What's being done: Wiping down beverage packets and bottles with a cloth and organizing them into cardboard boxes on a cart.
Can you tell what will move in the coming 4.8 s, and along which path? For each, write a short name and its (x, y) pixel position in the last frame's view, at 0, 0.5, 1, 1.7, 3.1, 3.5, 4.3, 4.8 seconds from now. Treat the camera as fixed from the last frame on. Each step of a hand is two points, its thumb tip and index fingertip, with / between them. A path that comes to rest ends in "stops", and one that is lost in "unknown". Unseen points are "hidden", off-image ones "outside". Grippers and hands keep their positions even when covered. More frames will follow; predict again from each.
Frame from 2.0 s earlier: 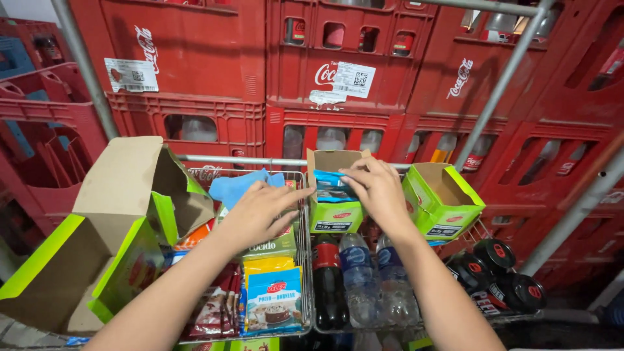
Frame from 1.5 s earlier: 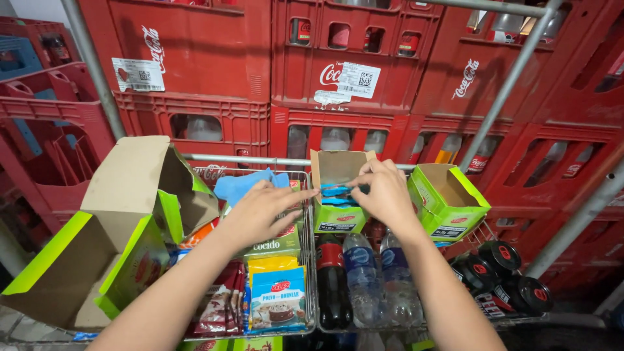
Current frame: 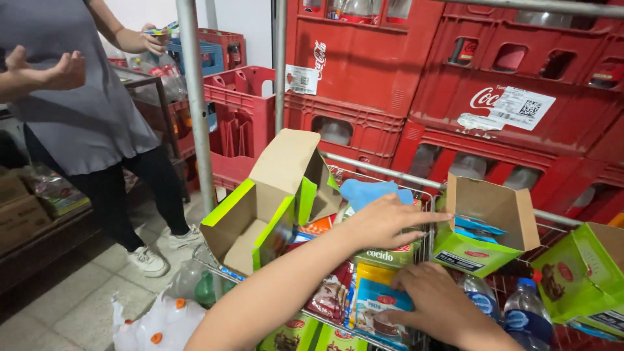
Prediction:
blue baking powder packet: (380, 312) (379, 312) (379, 309) (380, 302) (498, 207) (481, 211) (473, 218) (476, 220)
right hand: (375, 316)/(391, 292) (373, 318)/(393, 293) (376, 303)/(392, 296) (381, 284)/(377, 288) (511, 206)/(547, 190) (492, 212)/(518, 192) (477, 223)/(479, 222) (454, 226)/(470, 246)

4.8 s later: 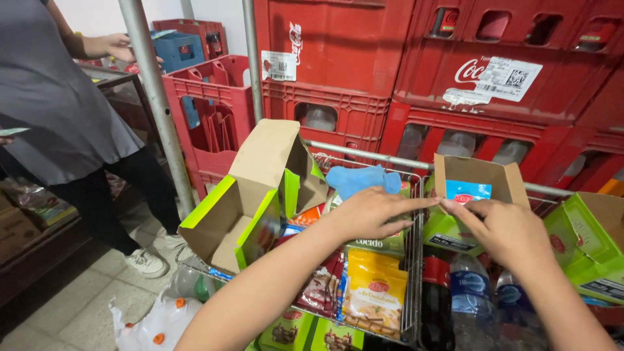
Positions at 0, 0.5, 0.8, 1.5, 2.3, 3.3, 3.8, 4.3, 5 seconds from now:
left hand: (409, 224)/(437, 203) (410, 223)/(438, 200) (410, 222)/(437, 200) (411, 218)/(436, 193) (411, 215)/(432, 201) (411, 212)/(433, 193) (409, 212)/(418, 200) (406, 210)/(415, 200) (375, 209)/(374, 188)
right hand: (445, 207)/(463, 226) (444, 209)/(457, 217) (449, 243)/(460, 217) (450, 230)/(451, 212) (443, 232)/(448, 219) (452, 211)/(455, 203) (411, 250)/(416, 240) (391, 277)/(388, 265) (397, 280)/(394, 274)

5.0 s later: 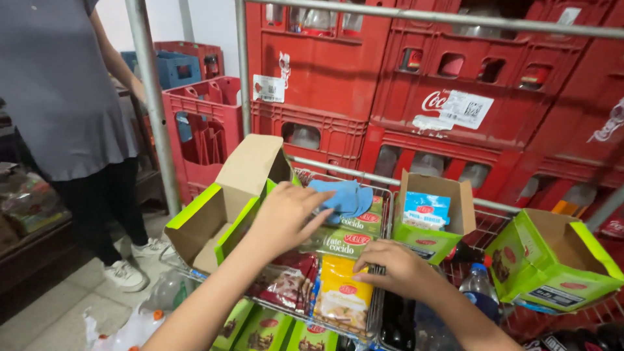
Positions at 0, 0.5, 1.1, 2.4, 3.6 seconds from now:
empty green cardboard box with lid flap: (216, 224) (225, 225) (218, 228) (272, 230) (317, 247)
left hand: (334, 212)/(336, 195) (217, 204)/(208, 188) (188, 242)/(178, 217) (227, 213)/(221, 240) (278, 241)/(278, 217)
right hand: (356, 279)/(356, 275) (354, 280)/(353, 276) (354, 281)/(352, 278) (346, 281)/(347, 230) (308, 303)/(353, 206)

